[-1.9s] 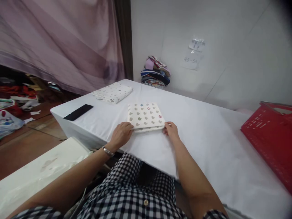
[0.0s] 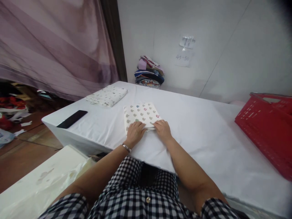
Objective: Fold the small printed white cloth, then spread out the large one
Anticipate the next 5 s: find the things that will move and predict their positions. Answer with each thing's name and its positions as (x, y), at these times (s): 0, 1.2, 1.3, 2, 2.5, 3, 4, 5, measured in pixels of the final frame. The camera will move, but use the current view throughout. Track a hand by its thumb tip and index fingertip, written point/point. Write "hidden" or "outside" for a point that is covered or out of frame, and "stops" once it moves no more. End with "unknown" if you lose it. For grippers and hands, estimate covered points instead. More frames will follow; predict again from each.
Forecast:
left hand: (146, 129)/(146, 126) (144, 128)/(146, 131) (145, 129)/(146, 131) (132, 132)/(133, 133) (129, 133)/(132, 132) (134, 133)/(137, 129) (140, 131)/(148, 125) (129, 138)/(131, 131)
right hand: (155, 126)/(152, 125) (155, 127)/(151, 125) (156, 127)/(152, 126) (156, 127)/(155, 128) (158, 127)/(155, 127) (160, 127)/(156, 127) (162, 127)/(154, 122) (159, 133)/(150, 124)

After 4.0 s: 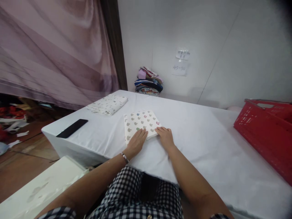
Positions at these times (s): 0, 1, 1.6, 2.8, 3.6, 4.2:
small white tree-print cloth: (141, 125) (141, 126) (142, 126) (132, 123) stops
left hand: (140, 139)/(148, 132) (129, 147)/(131, 139) (139, 134)/(138, 128) (141, 142)/(141, 130) (125, 139)/(129, 135) (129, 136)/(132, 131)
right hand: (162, 134)/(154, 130) (159, 140)/(151, 132) (155, 137)/(151, 132) (160, 128)/(159, 121) (153, 132)/(150, 128) (150, 131)/(147, 129)

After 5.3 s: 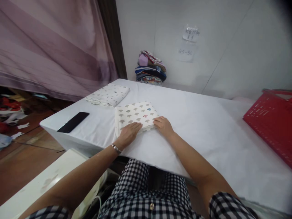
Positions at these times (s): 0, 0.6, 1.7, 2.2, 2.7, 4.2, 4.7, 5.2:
small white tree-print cloth: (136, 117) (136, 117) (137, 117) (136, 117) (137, 118) (137, 117) (136, 118) (150, 121)
left hand: (137, 129)/(143, 126) (133, 131)/(142, 126) (133, 131)/(141, 125) (132, 131)/(139, 125) (122, 135)/(130, 128) (138, 133)/(141, 125) (122, 128)/(121, 121) (148, 147)/(150, 140)
right hand: (154, 123)/(152, 125) (158, 123)/(152, 124) (160, 124)/(155, 123) (160, 124)/(156, 123) (160, 124)/(156, 123) (148, 132)/(146, 123) (155, 123)/(155, 120) (173, 117)/(172, 114)

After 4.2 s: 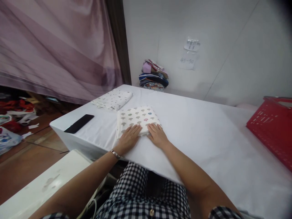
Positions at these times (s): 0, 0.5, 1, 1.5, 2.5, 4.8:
small white tree-print cloth: (138, 120) (137, 121) (150, 125) (151, 123) (150, 121) (147, 129)
left hand: (138, 136)/(142, 128) (123, 130)/(123, 124) (147, 150)/(149, 143) (132, 129)/(137, 126) (133, 131)/(136, 127) (135, 128)/(134, 130)
right hand: (148, 136)/(146, 127) (155, 127)/(155, 123) (173, 121)/(172, 118) (146, 138)/(146, 134) (146, 139)/(145, 136) (165, 125)/(160, 129)

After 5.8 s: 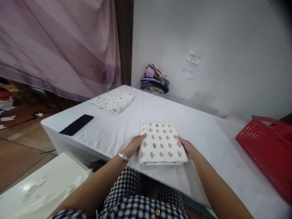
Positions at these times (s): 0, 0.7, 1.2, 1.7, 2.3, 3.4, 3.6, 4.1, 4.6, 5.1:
small white tree-print cloth: (161, 142) (160, 141) (159, 140) (159, 137) (161, 133) (159, 132) stops
left hand: (147, 134)/(148, 138) (149, 132)/(147, 136) (151, 135)/(148, 135) (158, 134)/(155, 134) (153, 128)/(151, 128) (143, 131)/(141, 129) (140, 138)/(139, 133) (148, 143)/(150, 138) (149, 144)/(150, 139) (150, 146)/(153, 140)
right hand: (177, 138)/(172, 141) (173, 134)/(174, 132) (170, 133)/(169, 126) (163, 135)/(161, 128) (173, 127)/(173, 120) (175, 137)/(178, 133) (174, 145)/(173, 139) (158, 145)/(157, 142) (160, 145)/(157, 145) (158, 148)/(155, 146)

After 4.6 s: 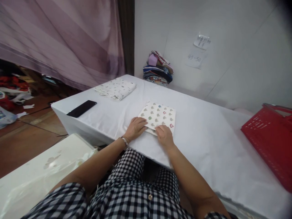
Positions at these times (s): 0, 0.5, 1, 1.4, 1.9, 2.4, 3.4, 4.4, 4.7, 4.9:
left hand: (146, 128)/(148, 124) (148, 130)/(150, 125) (145, 128)/(148, 122) (144, 128)/(148, 124) (152, 128)/(156, 124) (151, 129)/(158, 125) (158, 132)/(165, 129) (137, 126)/(137, 120) (135, 124)/(137, 121) (133, 125)/(135, 123)
right hand: (157, 130)/(154, 129) (155, 132)/(153, 131) (158, 133)/(155, 128) (160, 134)/(155, 129) (165, 135)/(164, 128) (169, 134)/(163, 130) (171, 137)/(166, 130) (163, 136)/(160, 127) stops

